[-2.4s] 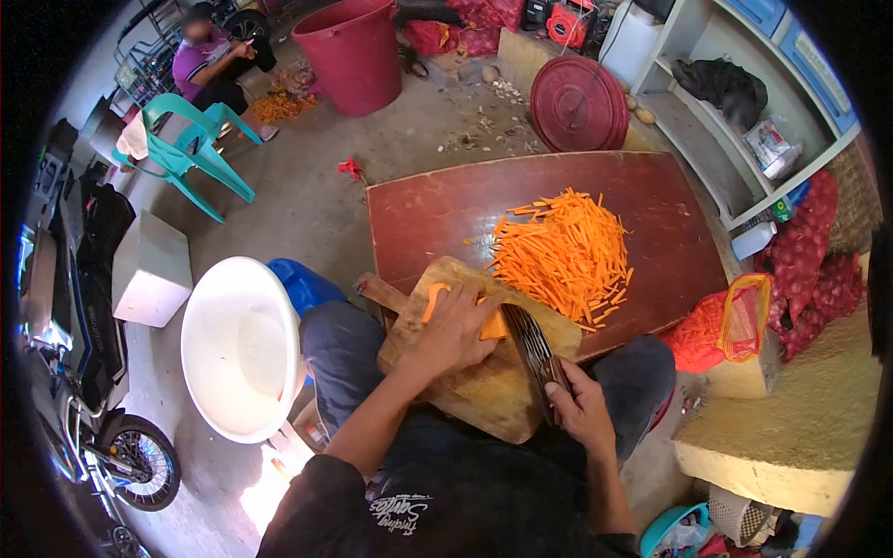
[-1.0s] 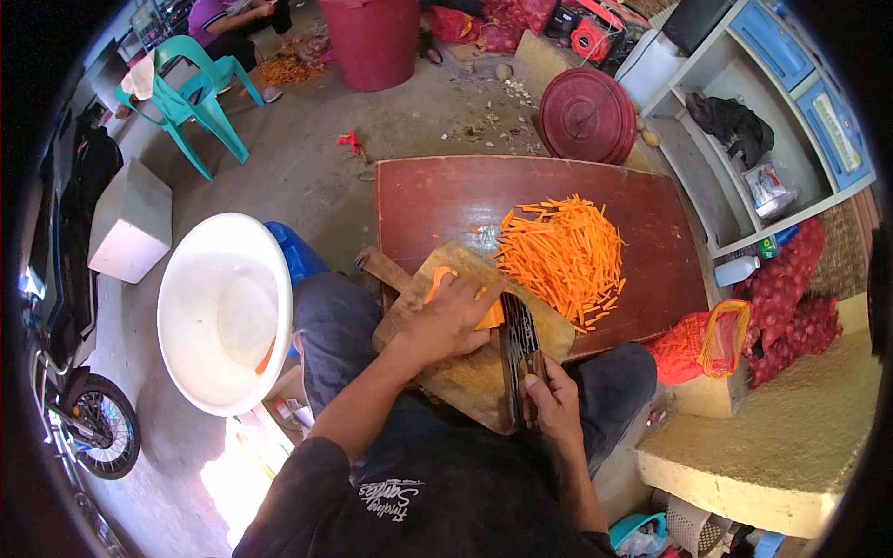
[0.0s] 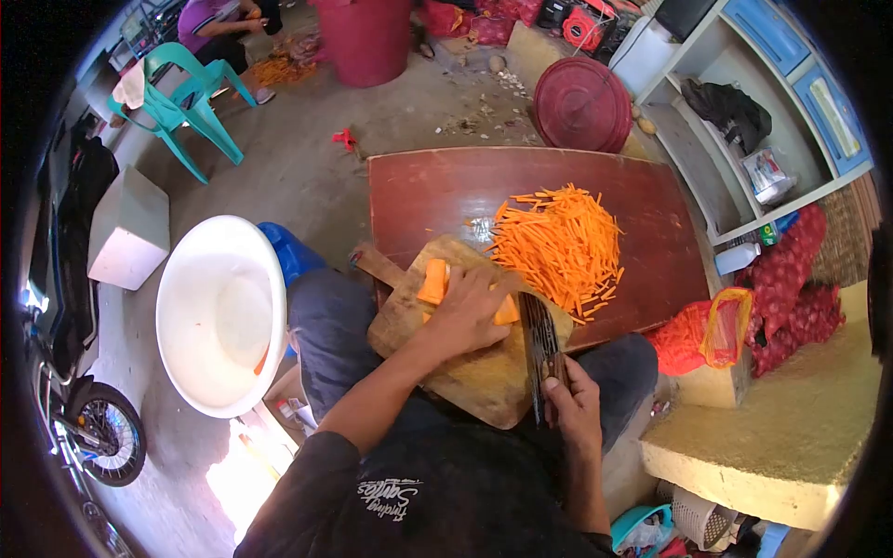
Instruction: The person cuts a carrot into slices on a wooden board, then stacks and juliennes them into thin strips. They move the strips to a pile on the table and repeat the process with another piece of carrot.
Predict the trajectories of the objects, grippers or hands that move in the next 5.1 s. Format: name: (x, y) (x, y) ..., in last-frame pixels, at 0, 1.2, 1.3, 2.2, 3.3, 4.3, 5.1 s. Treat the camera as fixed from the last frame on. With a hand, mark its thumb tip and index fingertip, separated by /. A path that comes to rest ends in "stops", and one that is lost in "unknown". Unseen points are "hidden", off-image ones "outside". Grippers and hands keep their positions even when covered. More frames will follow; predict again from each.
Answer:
dark-bladed kitchen knife: (543, 352) (519, 330) (514, 310) (523, 320) (513, 303) (516, 313) (510, 309)
left hand: (504, 330)/(514, 276) (493, 326)/(499, 304) (496, 325)/(499, 305) (494, 324)/(498, 302) (490, 322)/(491, 307) (477, 319)/(490, 304) (473, 322)/(490, 305)
right hand: (548, 378)/(544, 356) (522, 372)/(531, 342) (519, 351)/(526, 324) (529, 361)/(534, 336) (520, 344)/(523, 318) (522, 351)/(526, 328) (517, 343)/(518, 322)

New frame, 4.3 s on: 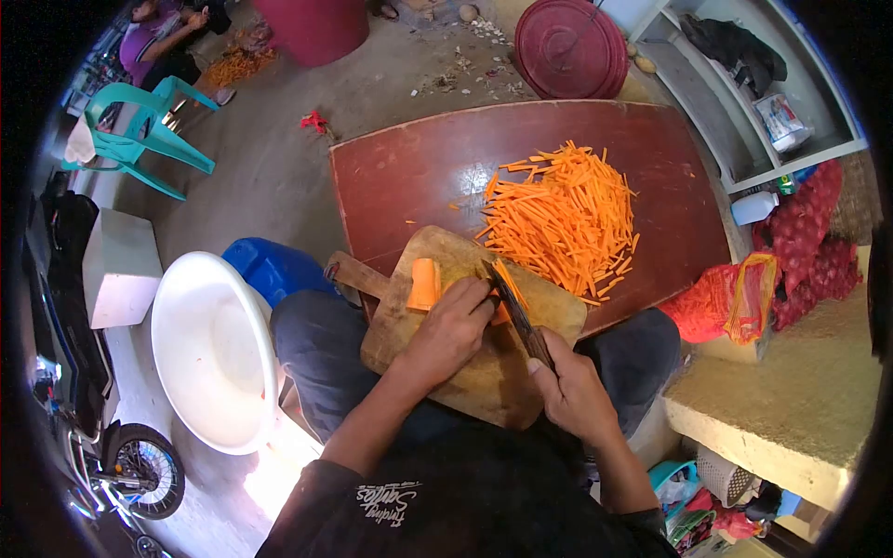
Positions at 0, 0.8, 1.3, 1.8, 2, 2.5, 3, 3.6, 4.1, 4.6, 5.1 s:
dark-bladed kitchen knife: (519, 318) (512, 310) (518, 318) (512, 312) (509, 312) (508, 313) (505, 313) (500, 311) (503, 315) (506, 322) (517, 313)
right hand: (529, 364)/(532, 333) (523, 350)/(523, 323) (531, 365)/(531, 340) (523, 355)/(526, 334) (517, 355)/(520, 331) (516, 355)/(518, 332) (513, 354)/(515, 332) (512, 350)/(514, 331) (512, 349)/(512, 332) (516, 359)/(518, 345) (527, 355)/(526, 341)

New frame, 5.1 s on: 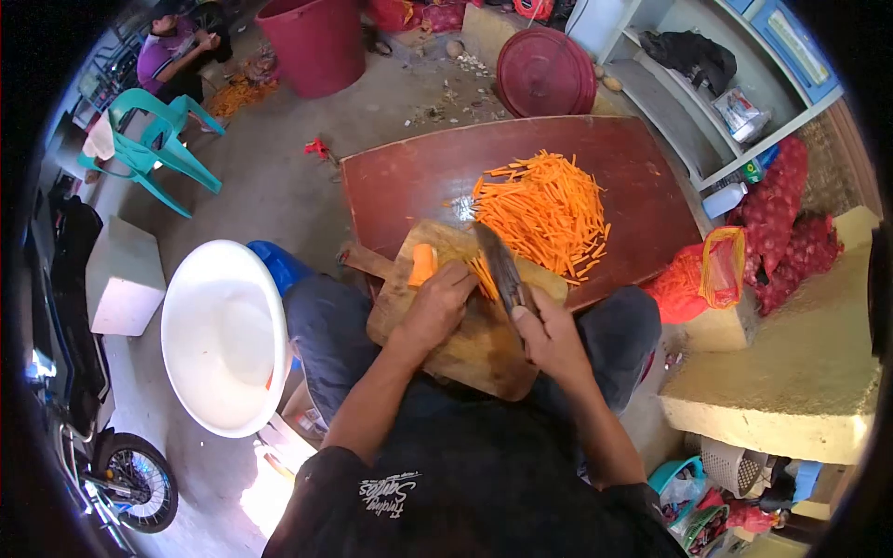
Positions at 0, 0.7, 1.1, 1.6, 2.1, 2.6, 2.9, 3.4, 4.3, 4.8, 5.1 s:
dark-bladed kitchen knife: (504, 276) (532, 267) (573, 245) (507, 310) (513, 311) (498, 288) (504, 304) (489, 289) stops
stack of carrot slices: (427, 265) (446, 288) (448, 292) (461, 288) (477, 289) (481, 293) (487, 291) stops
left hand: (463, 295)/(475, 283) (453, 285)/(448, 253) (458, 304)/(458, 268) (460, 304)/(456, 272) (479, 305)/(477, 289) (473, 318)/(478, 303) (472, 314)/(475, 303) (470, 313)/(474, 304) stops
right hand: (515, 310)/(514, 302) (543, 294)/(547, 283) (579, 277)/(576, 264) (522, 347)/(520, 331) (527, 347)/(527, 331) (509, 323)/(515, 306) (517, 339)/(522, 324) (503, 327)/(507, 310) stops

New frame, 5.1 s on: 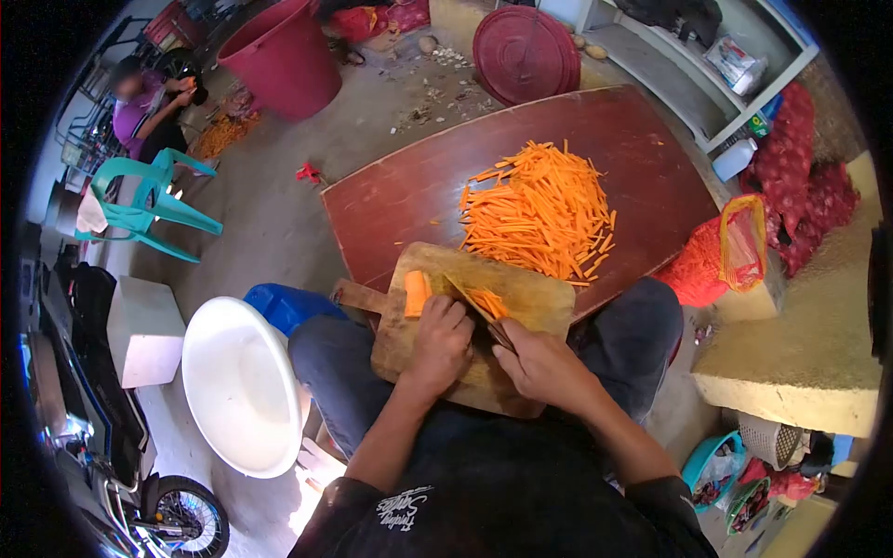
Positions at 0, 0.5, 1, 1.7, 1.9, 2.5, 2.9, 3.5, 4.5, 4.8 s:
dark-bladed kitchen knife: (481, 312) (487, 320) (491, 325) (480, 309) (511, 308) (527, 303) (509, 324) (508, 319) (494, 329) (479, 309)
stack of carrot slices: (416, 293) (416, 293) (416, 293) (416, 293) (416, 293) (420, 299) (442, 300) (463, 299) stops
left hand: (469, 338)/(467, 329) (466, 342)/(466, 331) (469, 343)/(467, 330) (466, 338)/(467, 324) (448, 320)/(454, 303) (427, 320)/(418, 278) (446, 313)/(445, 276) (465, 320)/(456, 283) (461, 323)/(462, 308) (459, 322)/(460, 310)
right hand: (496, 351)/(502, 334) (503, 358)/(507, 341) (505, 362)/(510, 348) (500, 344)/(501, 329) (527, 347)/(529, 337) (537, 330)/(541, 321) (529, 360)/(533, 349) (524, 352)/(525, 338) (506, 365)/(513, 346) (494, 347)/(500, 329)

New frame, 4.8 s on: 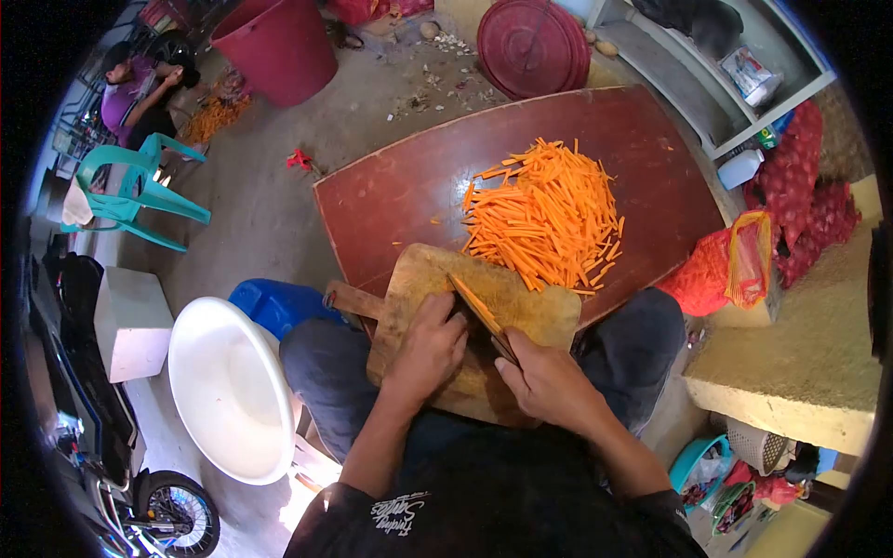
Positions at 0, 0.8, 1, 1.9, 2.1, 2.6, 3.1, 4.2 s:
dark-bladed kitchen knife: (484, 321) (484, 318) (482, 315) (479, 311) (485, 331) (469, 308) (480, 325) (469, 318)

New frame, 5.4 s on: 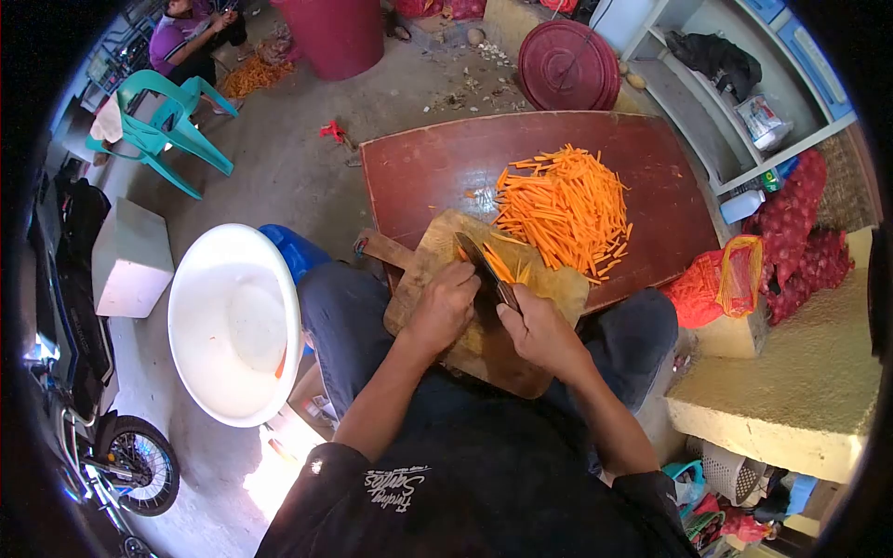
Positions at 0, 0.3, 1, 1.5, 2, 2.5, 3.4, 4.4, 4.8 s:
dark-bladed kitchen knife: (487, 275) (502, 278) (502, 269) (510, 251) (514, 297) (509, 297) (497, 291) stops
left hand: (466, 298)/(472, 291) (470, 297)/(476, 288) (464, 277)/(470, 267) (477, 290)/(478, 287) (469, 291)/(478, 277) (468, 290)/(475, 273) (465, 297)/(469, 290) stops
right hand: (502, 308)/(510, 302) (516, 315)/(521, 309) (515, 306)/(515, 297) (518, 288)/(515, 289) (530, 330)/(530, 318) (521, 334)/(525, 323) (512, 327)/(521, 320) (512, 332)/(523, 330) (510, 330)/(522, 328)

